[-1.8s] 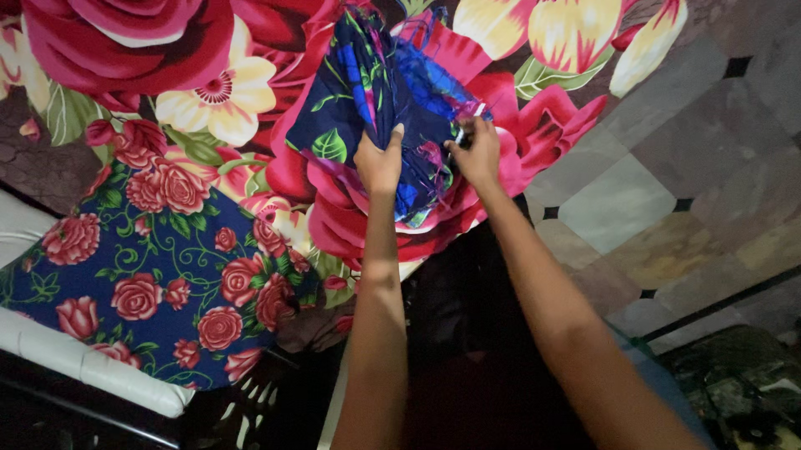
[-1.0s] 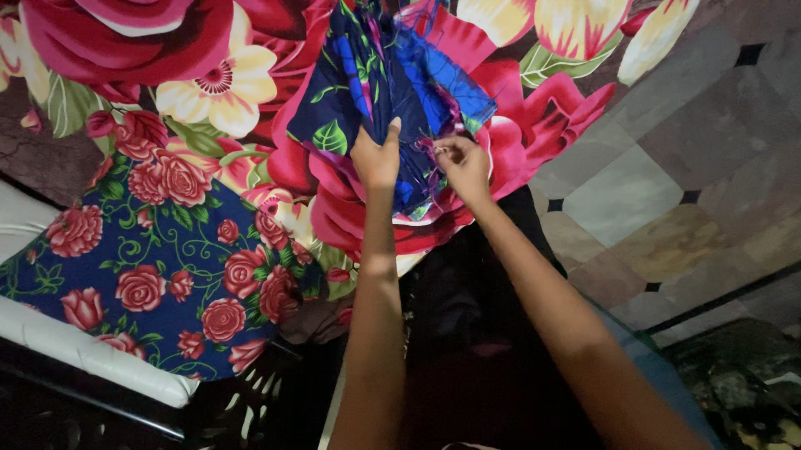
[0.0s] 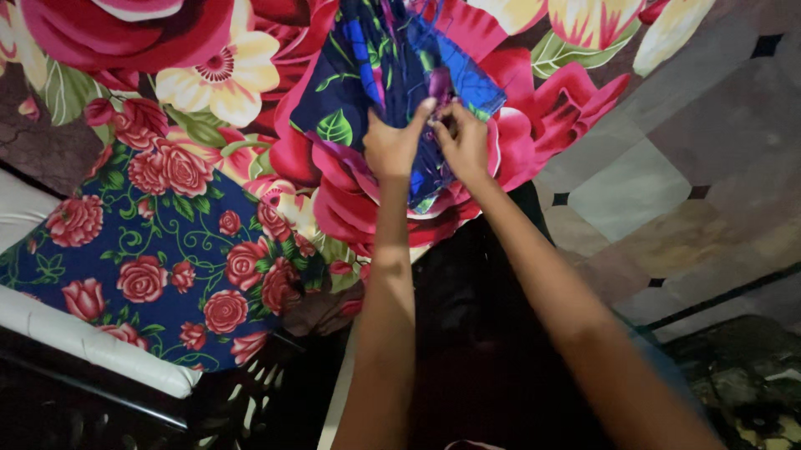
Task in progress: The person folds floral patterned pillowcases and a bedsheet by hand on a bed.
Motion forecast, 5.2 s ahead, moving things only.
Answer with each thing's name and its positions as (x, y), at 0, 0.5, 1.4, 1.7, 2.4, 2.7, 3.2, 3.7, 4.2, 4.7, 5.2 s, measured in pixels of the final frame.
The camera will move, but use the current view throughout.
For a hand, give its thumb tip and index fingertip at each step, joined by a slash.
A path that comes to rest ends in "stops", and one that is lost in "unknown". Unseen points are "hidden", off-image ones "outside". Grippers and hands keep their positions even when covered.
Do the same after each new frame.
folded navy floral bedsheet: (390, 94) (392, 93) (393, 100) (397, 99) (395, 103) (388, 95) (388, 105) (378, 105) (391, 97) (382, 101) (376, 107)
left hand: (427, 106)/(381, 107) (420, 115)/(369, 102) (424, 110)/(372, 103) (438, 120)/(379, 104) (428, 122)/(374, 109) (432, 123)/(389, 112) (438, 135)/(403, 129) (452, 129)/(399, 133) (447, 134)/(412, 132) (436, 122)/(407, 143) (448, 139)/(411, 134)
right hand: (434, 123)/(442, 120) (462, 120)/(470, 107) (454, 121)/(456, 117) (453, 140)/(453, 140) (478, 120)/(486, 105) (483, 119)/(492, 105) (487, 108)/(482, 101) (469, 141)/(464, 142) (491, 101)/(501, 77) (468, 123)/(463, 116) (458, 98)/(454, 96)

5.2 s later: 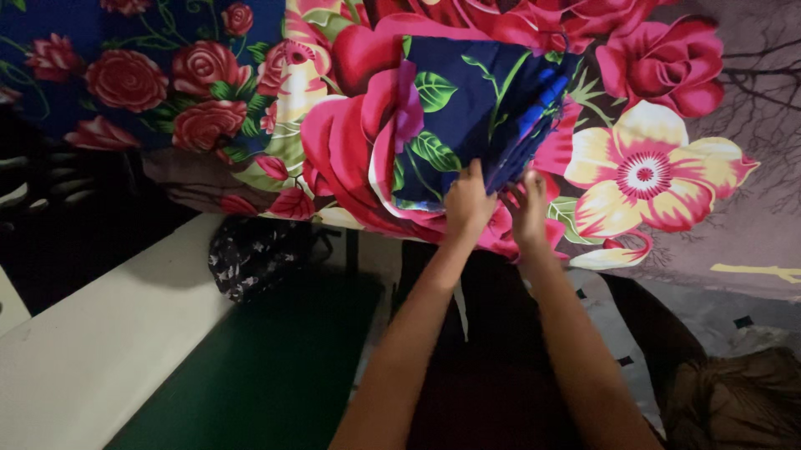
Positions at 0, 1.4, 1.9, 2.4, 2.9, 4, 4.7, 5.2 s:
folded navy floral bedsheet: (478, 117) (543, 134) (580, 175) (701, 214) (543, 327) outside outside outside
left hand: (495, 192)/(478, 161) (421, 171)/(422, 155) (428, 160)/(423, 116) (487, 316)/(501, 201) (413, 247)/(471, 135) (767, 376)/(743, 139) unknown
right hand: (526, 178)/(519, 172) (572, 185)/(570, 152) (656, 259)/(660, 199) outside/(799, 140) unknown

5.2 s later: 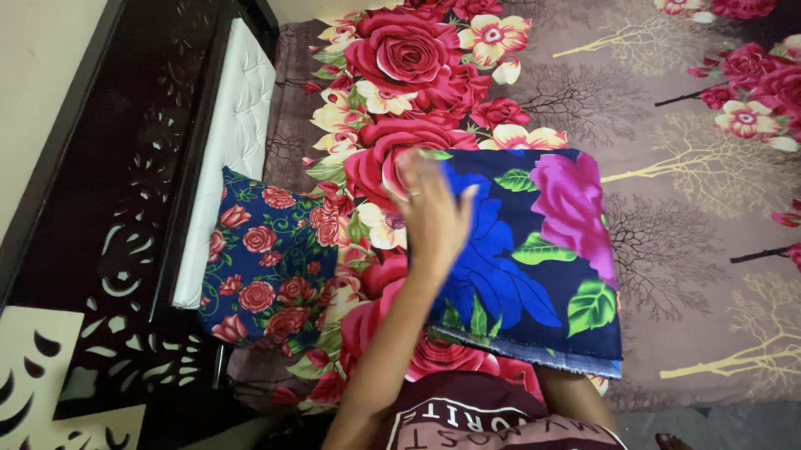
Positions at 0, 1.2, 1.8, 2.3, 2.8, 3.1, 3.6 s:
folded navy floral bedsheet: (518, 256) (551, 241) (447, 243) (451, 278) (419, 311) (359, 214) (271, 109)
left hand: (485, 192)/(440, 154) (483, 210)/(471, 176) (432, 246)/(430, 232) (390, 276)/(378, 265) (371, 311)/(372, 299) (312, 228)/(304, 214) (214, 141)/(198, 131)
right hand: (565, 239)/(548, 216) (579, 240)/(575, 217) (511, 243)/(507, 237) (499, 284)/(498, 274) (464, 304)/(462, 295) (405, 213)/(404, 198) (349, 129)/(364, 116)

